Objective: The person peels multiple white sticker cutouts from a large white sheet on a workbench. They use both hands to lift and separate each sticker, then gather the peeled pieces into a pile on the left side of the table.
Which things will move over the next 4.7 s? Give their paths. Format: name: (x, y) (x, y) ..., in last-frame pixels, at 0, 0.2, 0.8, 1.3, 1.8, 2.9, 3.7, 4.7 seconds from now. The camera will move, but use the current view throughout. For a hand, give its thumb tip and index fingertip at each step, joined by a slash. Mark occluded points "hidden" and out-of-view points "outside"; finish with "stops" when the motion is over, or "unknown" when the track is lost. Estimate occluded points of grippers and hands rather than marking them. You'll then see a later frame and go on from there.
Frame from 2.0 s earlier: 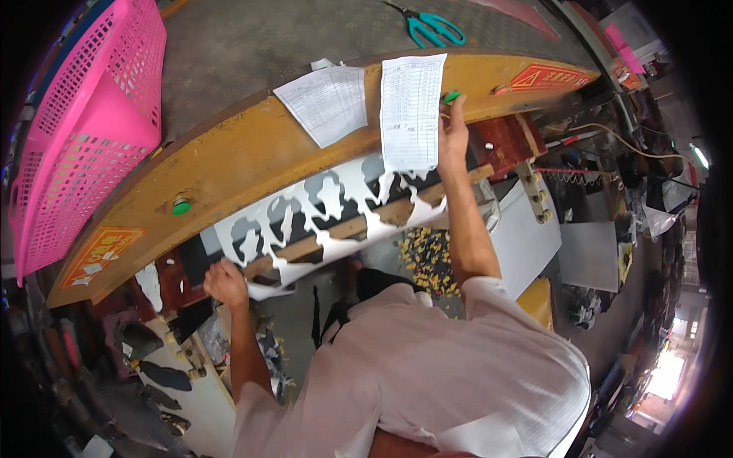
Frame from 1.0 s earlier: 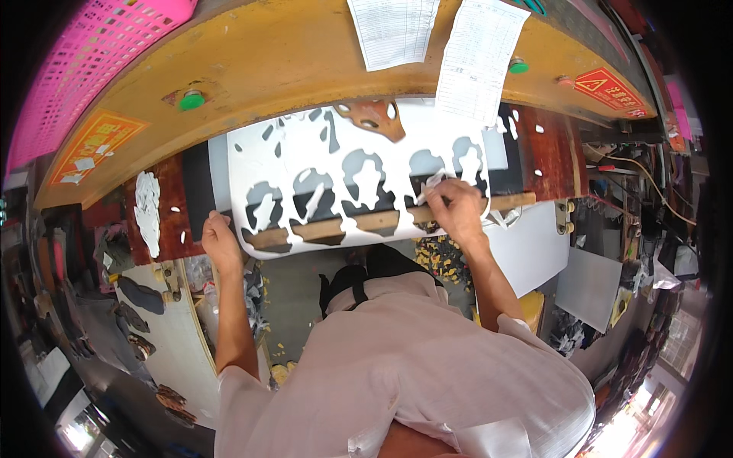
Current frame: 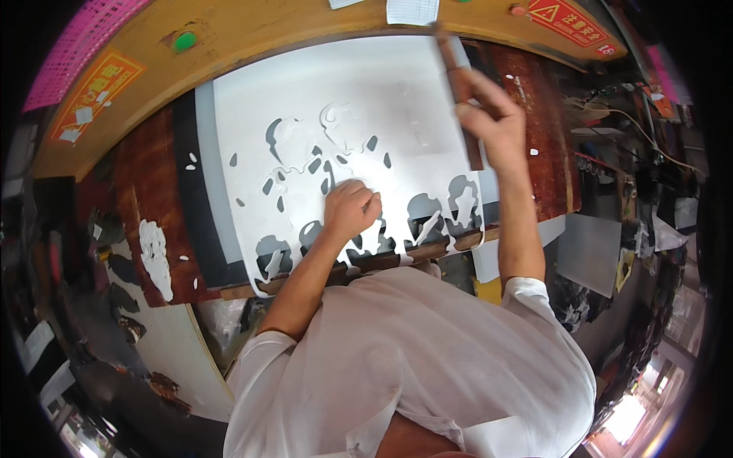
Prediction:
large white sheet: (344, 155) (344, 155) (344, 155) (344, 155) (344, 155) (351, 191) (350, 211) (371, 269)
brown cutting die: (460, 97) (507, 111) (496, 151) (453, 117) (446, 120) hidden hidden (475, 293)
black sliding cutting board with grey mat: (338, 160) (338, 160) (338, 160) (338, 160) (338, 160) (349, 181) (346, 196) (365, 258)
left hand: (375, 194)/(364, 203) (384, 186)/(375, 195) (471, 240)/(482, 225) (439, 217)/(439, 196) (458, 214)/(457, 192) (249, 263)/(245, 260) (248, 260)/(239, 256) (438, 316)/(435, 321)
right hand: (458, 110)/(458, 78) (515, 138)/(517, 98) (493, 168)/(499, 144) (450, 139)/(453, 114) (443, 139)/(445, 122) (514, 164)/(529, 148) (442, 214)/(447, 212) (472, 287)/(470, 255)

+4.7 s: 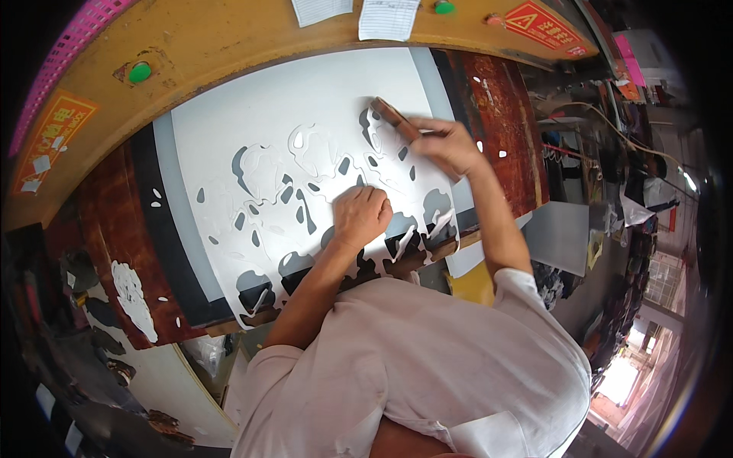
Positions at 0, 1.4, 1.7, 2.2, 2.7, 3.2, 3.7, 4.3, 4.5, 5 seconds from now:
large white sheet: (309, 166) (309, 166) (309, 166) (319, 185) (320, 196) (316, 194) (315, 187) stops
brown cutting die: (415, 137) (512, 129) (510, 141) stops
left hand: (382, 200)/(378, 203) (368, 202)/(368, 200) (375, 197)/(371, 197) (224, 309)/(225, 315) (309, 290)/(312, 289) (273, 308)/(275, 306) (272, 300)/(271, 294) (256, 312)/(263, 305) (253, 309)/(262, 303) (266, 304)/(274, 297)
right hand: (413, 147)/(409, 124) (501, 134)/(511, 119) (466, 192)/(465, 193) (464, 217)/(461, 227) (431, 228)/(425, 213) (304, 285)/(282, 274) (311, 268)/(297, 265) (279, 297)/(268, 295) (273, 292)/(257, 292) (255, 273)/(252, 269)

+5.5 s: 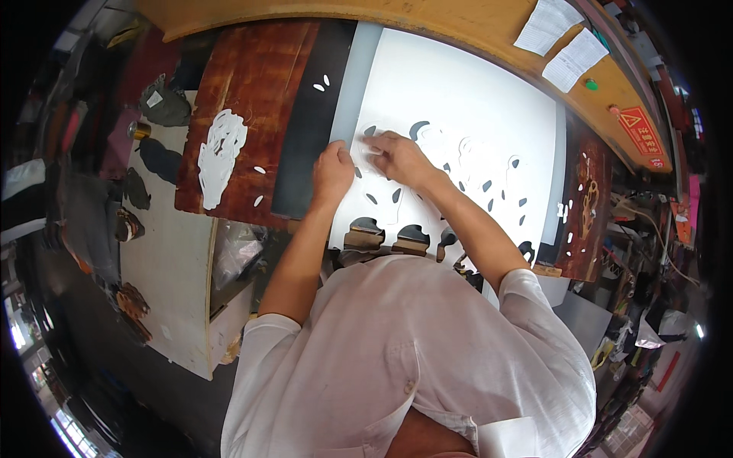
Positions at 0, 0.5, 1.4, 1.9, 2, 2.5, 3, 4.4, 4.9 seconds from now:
white perforated cutout: (429, 155) (429, 155) (429, 155) (433, 165) (434, 165) (430, 163) (432, 164) (577, 85) (455, 189)
left hand: (345, 147)/(342, 144) (356, 143)/(346, 147) (404, 172)/(402, 160) (420, 141)/(415, 128) (420, 135)/(414, 129) (412, 132)/(413, 129) (415, 129)/(413, 130) (406, 183)/(407, 179) (463, 155)/(467, 156)
right hand: (376, 157)/(365, 144) (368, 164)/(373, 167) (418, 163)/(420, 160) (436, 146)/(437, 129) (433, 147)/(436, 132) (451, 134)/(446, 130) (456, 119)/(448, 115) (616, 94)/(600, 88) (487, 231)/(476, 235)

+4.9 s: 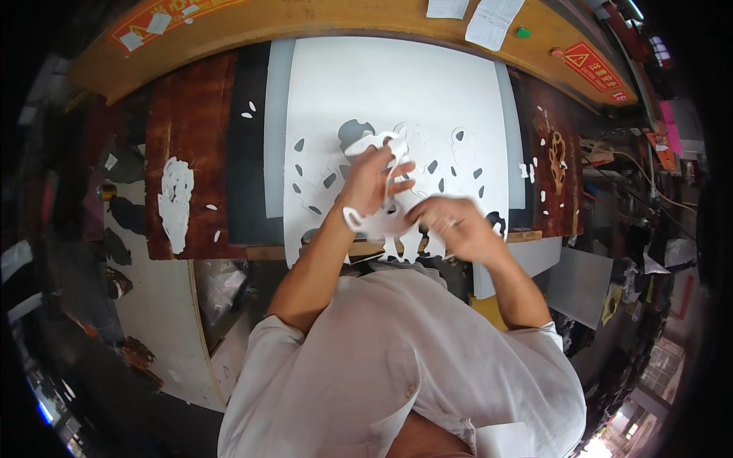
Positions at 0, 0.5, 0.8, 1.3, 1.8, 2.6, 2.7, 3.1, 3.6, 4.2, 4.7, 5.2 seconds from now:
white perforated cutout: (381, 183) (382, 198) (381, 178) (362, 186) (346, 183) (333, 177) (331, 176) (305, 166) (289, 170) (233, 165) (183, 197) (193, 221)
left hand: (390, 144)/(399, 144) (385, 175)/(395, 175) (386, 186)/(384, 188) (353, 172)/(355, 163) (314, 165)/(324, 167) (333, 226)/(340, 197) (338, 228)/(347, 196) (281, 165)/(300, 159) (267, 171)/(281, 161) (216, 162)/(220, 158) (180, 229)/(183, 227) (187, 244)/(193, 238)
right hand: (425, 217)/(418, 223) (405, 182)/(403, 174) (393, 169)/(388, 165) (366, 170)/(368, 168) (390, 165)/(392, 165) (361, 192)/(365, 196) (358, 193)/(362, 199) (346, 181)/(350, 163) (326, 200)/(322, 165) (294, 153)/(297, 130) (329, 181)/(325, 180) (229, 179)/(227, 160)

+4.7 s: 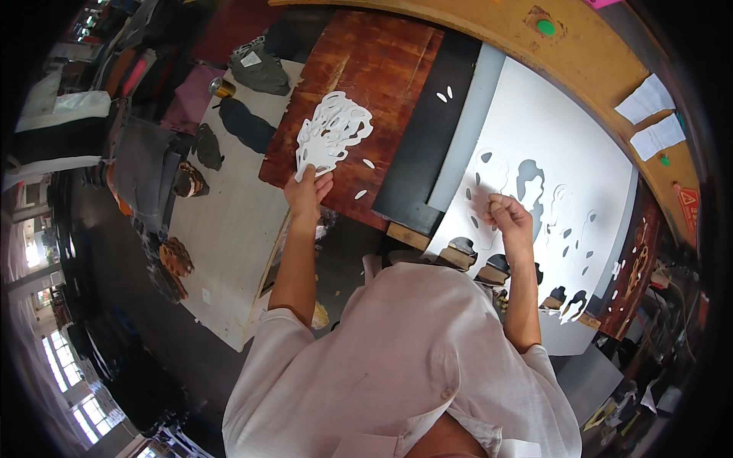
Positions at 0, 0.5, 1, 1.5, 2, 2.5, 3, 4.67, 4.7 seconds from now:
white perforated cutout: (330, 135) (346, 168) (357, 213) (350, 201) (321, 124) (326, 132) (332, 123) (329, 132) (328, 131)
left hand: (311, 165)/(313, 164) (329, 188)/(334, 184) (336, 228)/(342, 229) (338, 231)/(342, 223) (295, 140)/(298, 125) (315, 167)/(288, 158) (340, 123)/(328, 119) (330, 169)/(297, 143) (329, 169)/(291, 146)
right hand: (494, 202)/(488, 199) (402, 147)/(405, 127) (394, 186)/(378, 182) (416, 127)/(411, 131) (431, 157)/(435, 152) (430, 162)/(435, 161) stops

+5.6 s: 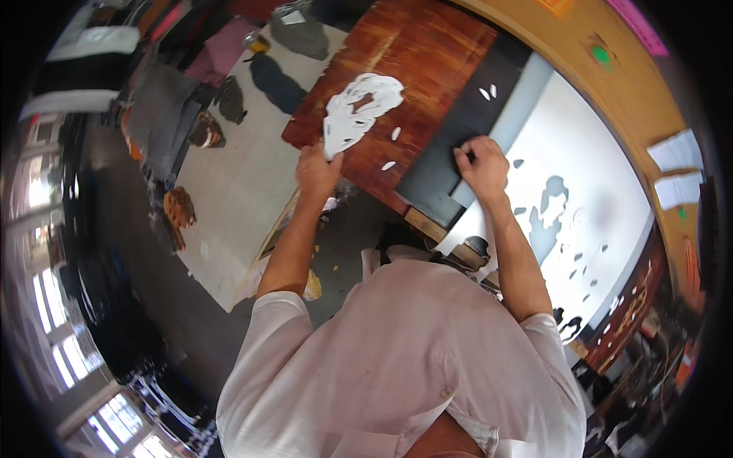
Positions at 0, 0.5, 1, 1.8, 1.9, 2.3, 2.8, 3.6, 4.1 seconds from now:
large white sheet: (567, 200) (567, 200) (567, 200) (567, 200) (555, 217) (565, 211) (571, 208) (565, 208) (583, 215)
white perforated cutout: (359, 111) (378, 107) (378, 107) (378, 107) (378, 107) (378, 107) (378, 107) (378, 107) hidden
white perforated cutout: hidden (511, 195) (511, 195) (505, 191) (503, 178) (480, 113) (511, 159) (452, 18) (517, 79)
left hand: (339, 155)/(321, 148) (453, 200)/(455, 189) (487, 242)/(502, 208) (489, 227)/(505, 210) (504, 158)/(499, 160) (474, 77)/(487, 97) (514, 123)/(522, 142) outside (523, 31)/(535, 57)
right hand: (457, 148)/(464, 150) (508, 251)/(508, 242) (503, 254)/(497, 248) (502, 255)/(502, 250) (494, 254)/(492, 251) (514, 264)/(511, 261) (492, 214)/(493, 204) (511, 234)/(512, 232) (541, 161)/(550, 140)

